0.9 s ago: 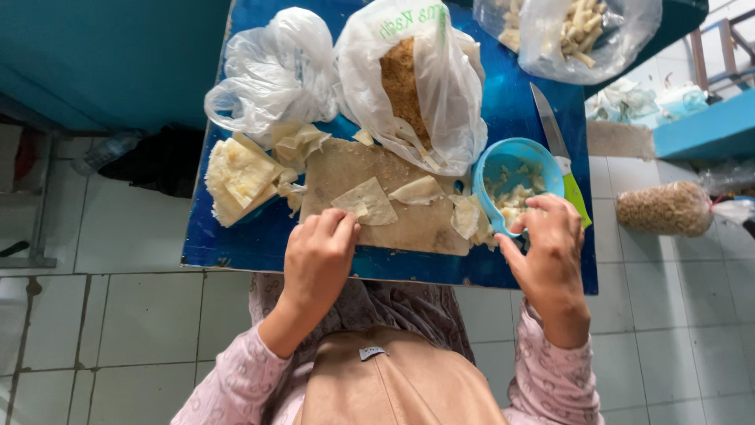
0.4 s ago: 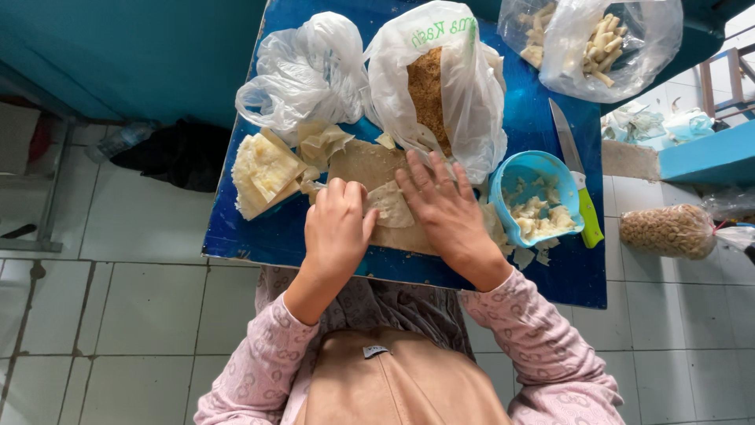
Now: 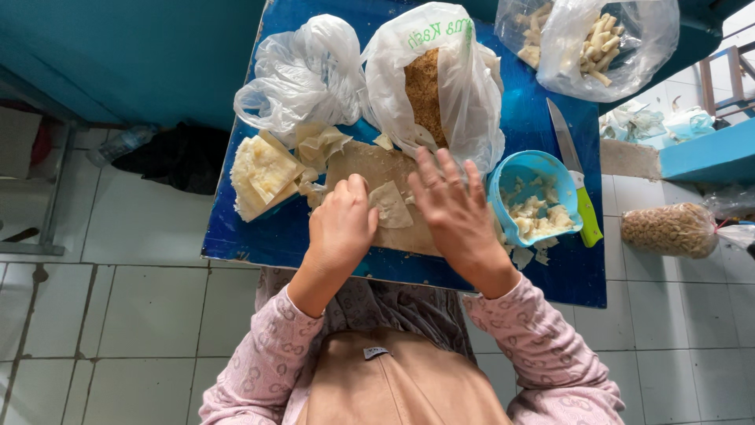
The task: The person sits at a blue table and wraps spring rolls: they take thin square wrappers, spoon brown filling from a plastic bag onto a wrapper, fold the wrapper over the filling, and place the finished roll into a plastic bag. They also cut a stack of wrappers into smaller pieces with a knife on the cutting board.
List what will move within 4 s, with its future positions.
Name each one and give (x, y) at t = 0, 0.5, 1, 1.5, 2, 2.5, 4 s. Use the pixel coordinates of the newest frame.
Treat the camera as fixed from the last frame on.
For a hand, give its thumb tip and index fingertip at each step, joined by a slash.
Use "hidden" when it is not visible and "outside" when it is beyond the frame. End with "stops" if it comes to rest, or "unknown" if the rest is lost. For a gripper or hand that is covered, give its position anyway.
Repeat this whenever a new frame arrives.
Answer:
small translucent plastic spoon: (425, 138) (427, 138) (422, 113) (443, 112) (454, 128) (440, 130) (404, 167)
left hand: (377, 209)/(362, 195) (374, 206)/(367, 198) (371, 209)/(359, 197) (362, 202)/(360, 202) stops
right hand: (436, 203)/(417, 174) (450, 170)/(449, 157) (431, 101)/(427, 101) (480, 115)/(468, 114) (487, 138)/(478, 133) (459, 124)/(455, 125) (421, 199)/(417, 183)

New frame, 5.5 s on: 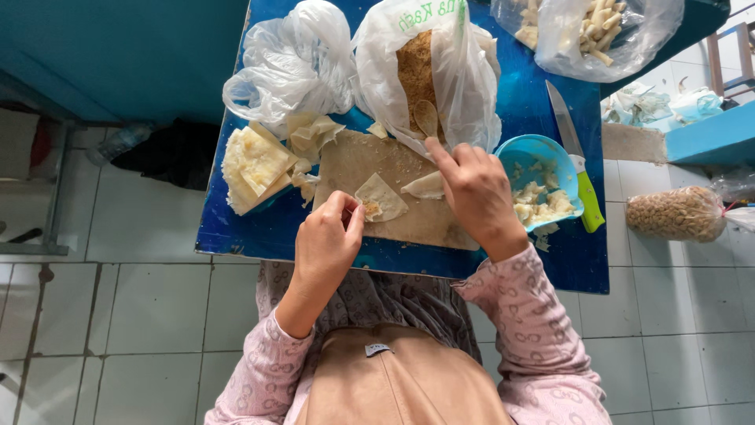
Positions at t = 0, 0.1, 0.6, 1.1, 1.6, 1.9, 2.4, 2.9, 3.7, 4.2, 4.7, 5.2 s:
small translucent plastic spoon: (427, 120) (423, 117) (433, 107) (430, 115) (440, 108) (421, 176) (395, 203) (441, 128) (424, 124) stops
left hand: (363, 207)/(353, 212) (362, 207)/(354, 211) (364, 209)/(357, 212) (365, 208)/(358, 211) (364, 208)/(358, 210) (366, 209)/(359, 212) (365, 210)/(359, 210) (372, 212)/(370, 209) (371, 216)/(370, 208) (372, 216)/(372, 212) (372, 218)/(371, 202) (366, 222)/(367, 211)
right hand: (445, 173)/(431, 148) (440, 166)/(427, 145) (452, 121)/(452, 118) (470, 117)/(461, 117) (486, 117)/(478, 115) (477, 179)/(466, 177) (440, 218)/(436, 211) (464, 156)/(463, 144) (446, 144)/(462, 104) (403, 200)/(404, 188) (388, 213)/(387, 206) (389, 211)/(393, 208)

